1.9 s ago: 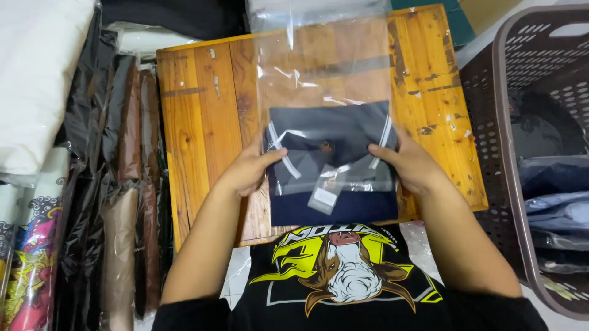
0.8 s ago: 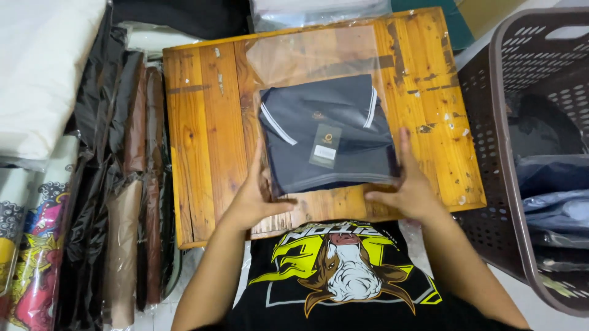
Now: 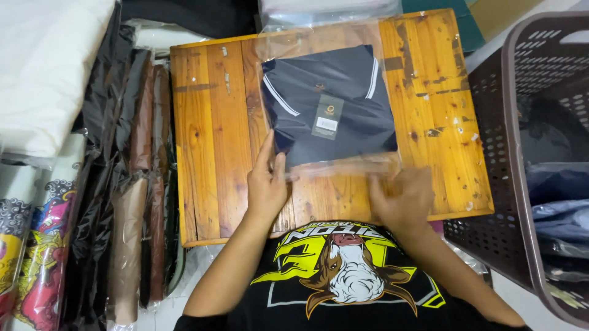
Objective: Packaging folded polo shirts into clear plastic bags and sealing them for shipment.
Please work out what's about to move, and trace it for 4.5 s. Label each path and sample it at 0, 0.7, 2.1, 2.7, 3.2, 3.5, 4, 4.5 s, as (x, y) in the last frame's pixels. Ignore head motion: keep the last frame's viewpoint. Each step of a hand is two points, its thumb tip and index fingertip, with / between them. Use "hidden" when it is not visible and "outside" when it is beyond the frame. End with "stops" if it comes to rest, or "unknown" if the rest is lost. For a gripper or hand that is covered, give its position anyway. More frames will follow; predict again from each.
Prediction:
folded navy polo shirt: (329, 104) (324, 85) (318, 73) (331, 79) (330, 78) (328, 78) (343, 113) (329, 152)
clear plastic bag: (327, 99) (326, 98) (321, 88) (333, 100) (332, 99) (332, 98) (343, 120) (330, 124)
left hand: (281, 156)/(271, 131) (273, 160)/(274, 136) (299, 168)/(309, 157) (271, 180)/(283, 156) (263, 147)/(272, 112) (271, 128)/(281, 122) (239, 96)/(247, 90) (256, 91)/(263, 93)
right hand: (371, 186)/(391, 194) (314, 140)/(301, 112) (318, 119)/(311, 86) (367, 211)/(364, 190) (401, 127)/(398, 106) (395, 117)/(381, 106) (444, 97)/(430, 83) (386, 92)/(381, 97)

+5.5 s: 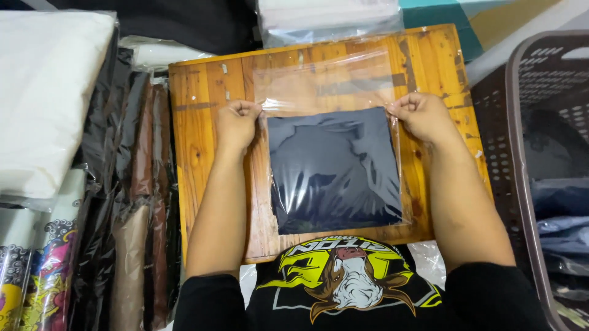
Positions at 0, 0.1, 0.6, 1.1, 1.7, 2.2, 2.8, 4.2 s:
left hand: (261, 108)/(262, 107) (260, 108)/(260, 107) (262, 78)/(261, 72) (266, 70)/(265, 62) (269, 73)/(270, 61) (262, 70)/(265, 60) (268, 72)/(267, 61) (261, 69)/(252, 54)
right hand: (395, 110)/(396, 105) (395, 112)/(396, 107) (329, 83)/(325, 76) (265, 66)/(263, 59) (271, 55)/(272, 58) (279, 37)/(281, 44) (271, 58)/(274, 59) outside

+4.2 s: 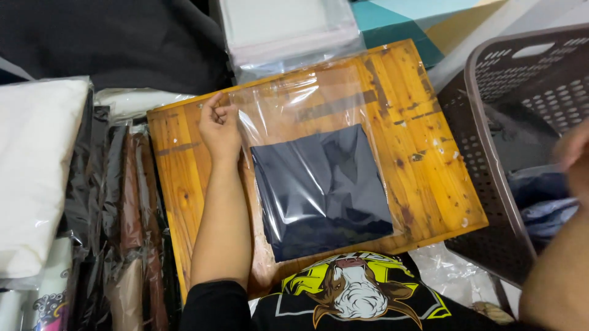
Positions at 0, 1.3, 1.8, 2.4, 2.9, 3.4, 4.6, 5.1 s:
folded navy polo shirt: (320, 191) (322, 186) (323, 185) stops
clear plastic bag: (315, 164) (316, 161) (318, 160) (319, 166) (320, 170) (321, 181) stops
left hand: (232, 106)/(221, 93) (249, 140)/(247, 135) (248, 139)/(244, 134) (245, 137)/(245, 129) (245, 140)/(245, 135) (245, 143)/(246, 139) (250, 160)/(246, 143) (254, 172)/(247, 155)
right hand: (557, 143)/(556, 174) (388, 129)/(391, 116) (367, 110)/(368, 106) (370, 108)/(368, 100) (375, 112)/(375, 107) (377, 121)/(376, 115) (380, 135)/(380, 123) (381, 142)/(381, 128)

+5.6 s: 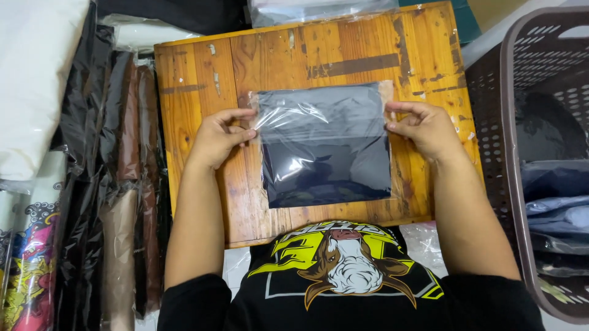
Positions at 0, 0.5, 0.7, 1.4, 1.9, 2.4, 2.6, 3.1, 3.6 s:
folded navy polo shirt: (324, 144) (324, 146) (323, 146) (325, 144) (327, 144) (321, 69) (300, 97) (296, 116) (296, 112)
clear plastic bag: (324, 144) (324, 146) (323, 146) (325, 144) (327, 144) (321, 69) (300, 97) (296, 116) (296, 112)
left hand: (255, 135)/(251, 111) (258, 144)/(251, 117) (258, 146)/(245, 122) (265, 128)/(262, 123) (264, 106)/(262, 106) (213, 102)/(216, 98) (231, 157)/(244, 151) (282, 107)/(268, 79) (289, 105)/(279, 80)
right hand: (388, 128)/(392, 107) (386, 130)/(392, 107) (386, 131)/(393, 107) (378, 122)/(383, 109) (375, 95)/(379, 92) (442, 65)/(429, 54) (375, 98)/(378, 86) (300, 120)/(306, 70) (293, 129)/(296, 83)

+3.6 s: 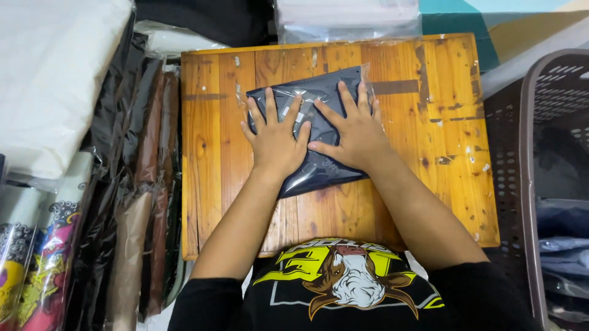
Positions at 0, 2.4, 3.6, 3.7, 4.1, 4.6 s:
folded navy polo shirt: (313, 131) (22, 204) hidden hidden hidden hidden
clear plastic bag: (313, 131) (22, 204) hidden hidden hidden hidden
navy polo shirt in clear bag: (564, 217) (564, 217) (564, 217) (564, 217) (583, 222) outside
left hand: (308, 124)/(299, 98) (34, 101)/(42, 102) (536, 263)/(562, 253) (542, 269)/(563, 253) (511, 277)/(565, 272) (506, 277)/(563, 268)
right hand: (309, 147)/(316, 102) (66, 69)/(38, 58) outside outside (540, 218)/(541, 200) outside

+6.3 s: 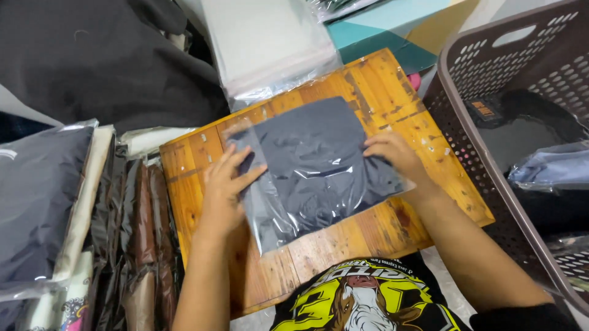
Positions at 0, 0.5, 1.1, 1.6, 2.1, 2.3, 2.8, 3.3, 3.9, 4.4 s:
navy polo shirt in clear bag: (313, 170) (309, 179) (303, 177) (307, 153) (299, 173) (298, 180) (302, 201) (320, 195) (332, 204) (330, 199)
left hand: (258, 189)/(266, 168) (245, 220)/(263, 189) (271, 213)/(282, 189) (229, 165)/(201, 146) (267, 161)/(268, 165) (260, 170)/(261, 163) (272, 174)/(285, 160) (277, 174)/(284, 161) (291, 178)/(299, 166) (293, 169)/(284, 147)
right hand: (369, 167)/(363, 154) (397, 172)/(366, 154) (358, 231)/(340, 185) (364, 163)/(354, 153) (349, 190)/(347, 205) (352, 228)/(346, 225) (347, 148)/(326, 163) (367, 175)/(352, 181) (378, 178)/(372, 168) (436, 143)/(427, 151)

